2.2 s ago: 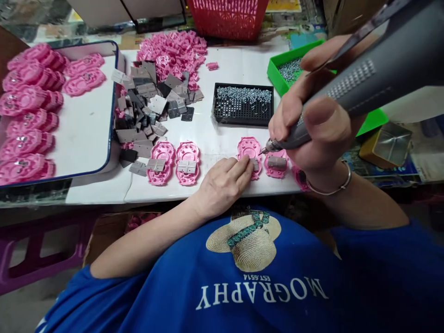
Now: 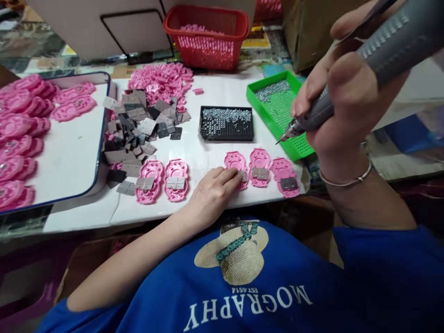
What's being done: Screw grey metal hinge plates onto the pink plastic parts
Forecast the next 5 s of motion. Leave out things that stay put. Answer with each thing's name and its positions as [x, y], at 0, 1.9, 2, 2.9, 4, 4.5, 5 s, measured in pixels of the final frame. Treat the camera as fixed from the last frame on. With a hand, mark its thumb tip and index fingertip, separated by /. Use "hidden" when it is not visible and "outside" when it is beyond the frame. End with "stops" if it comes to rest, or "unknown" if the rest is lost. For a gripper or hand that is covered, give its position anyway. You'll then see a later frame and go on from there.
grey electric screwdriver: [382, 57] hidden hidden [280, 141] [394, 22] [361, 57] [334, 81]
left hand: [233, 182]/[242, 178] [239, 181]/[243, 177] [238, 181]/[242, 179] [237, 181]/[238, 183] [237, 180]/[241, 181] [237, 180]/[242, 175] [234, 181]/[240, 156]

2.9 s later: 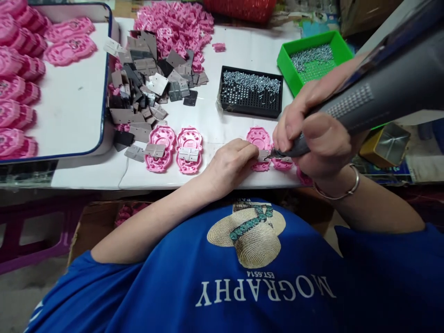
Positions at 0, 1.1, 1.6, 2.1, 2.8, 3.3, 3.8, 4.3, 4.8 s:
grey electric screwdriver: [371, 97] outside outside outside [373, 79] hidden outside outside hidden
left hand: [256, 160]/[256, 162] [256, 159]/[260, 161] [256, 159]/[262, 155] [252, 160]/[264, 132] [255, 159]/[264, 141] [251, 161]/[261, 129] [253, 160]/[262, 129] [252, 161]/[262, 130] [252, 161]/[257, 114]
right hand: [298, 125]/[314, 105] [399, 21]/[417, 4] [410, 14]/outside unknown

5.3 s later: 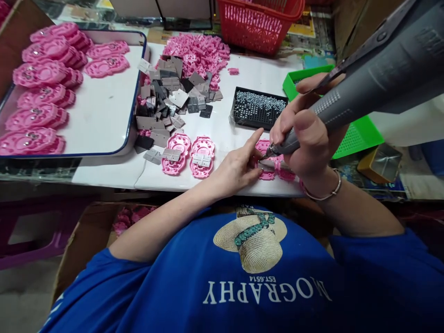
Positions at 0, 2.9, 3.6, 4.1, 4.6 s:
grey electric screwdriver: [357, 93] hidden outside outside outside
pink plastic part with grey hinge plate: [203, 156] [242, 157] stops
left hand: [259, 170]/[267, 130] [238, 167]/[246, 165] stops

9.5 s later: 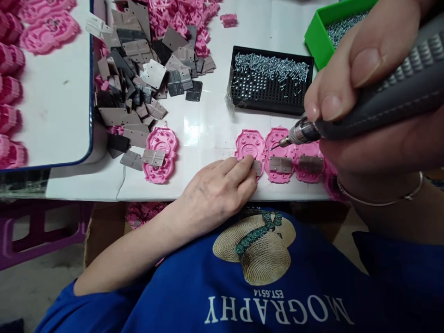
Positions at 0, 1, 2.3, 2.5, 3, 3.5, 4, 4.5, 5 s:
left hand: [250, 181]/[253, 173] [246, 178]/[252, 176] [246, 176]/[256, 175] [246, 176]/[256, 175] [248, 176]/[258, 173] [247, 174]/[251, 173] [242, 172]/[255, 156] [245, 172]/[255, 159] [244, 172]/[254, 161]

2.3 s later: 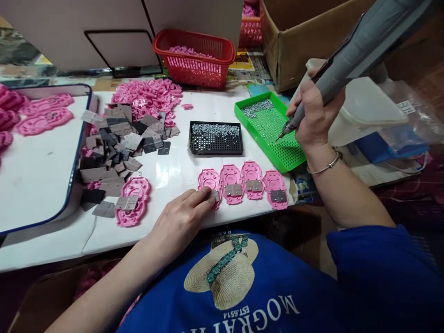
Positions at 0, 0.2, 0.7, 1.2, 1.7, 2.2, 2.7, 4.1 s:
grey electric screwdriver: [350, 57] [351, 63] [347, 65] [306, 101] [229, 168] [220, 180] [210, 180] hidden
left hand: [207, 205]/[216, 203] [207, 205]/[216, 202] [209, 204]/[217, 201] [209, 203]/[212, 202] [205, 202]/[211, 188] [206, 202]/[211, 190] [205, 202]/[210, 191] [206, 203]/[209, 198]
right hand: [303, 83]/[314, 74] [301, 88]/[312, 80] [299, 92]/[307, 87] unknown

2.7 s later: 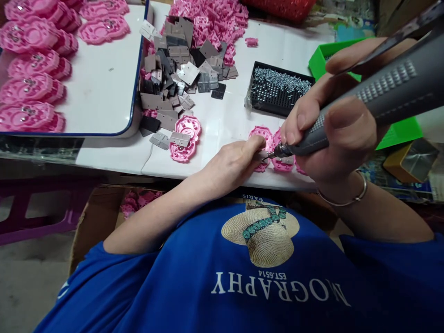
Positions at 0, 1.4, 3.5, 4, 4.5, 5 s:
grey electric screwdriver: [378, 97] hidden hidden hidden [387, 88] hidden
left hand: [255, 159]/[265, 149] [255, 159]/[263, 155] [267, 162]/[273, 142] [264, 165]/[269, 148] [263, 164]/[270, 146] [263, 165]/[272, 136]

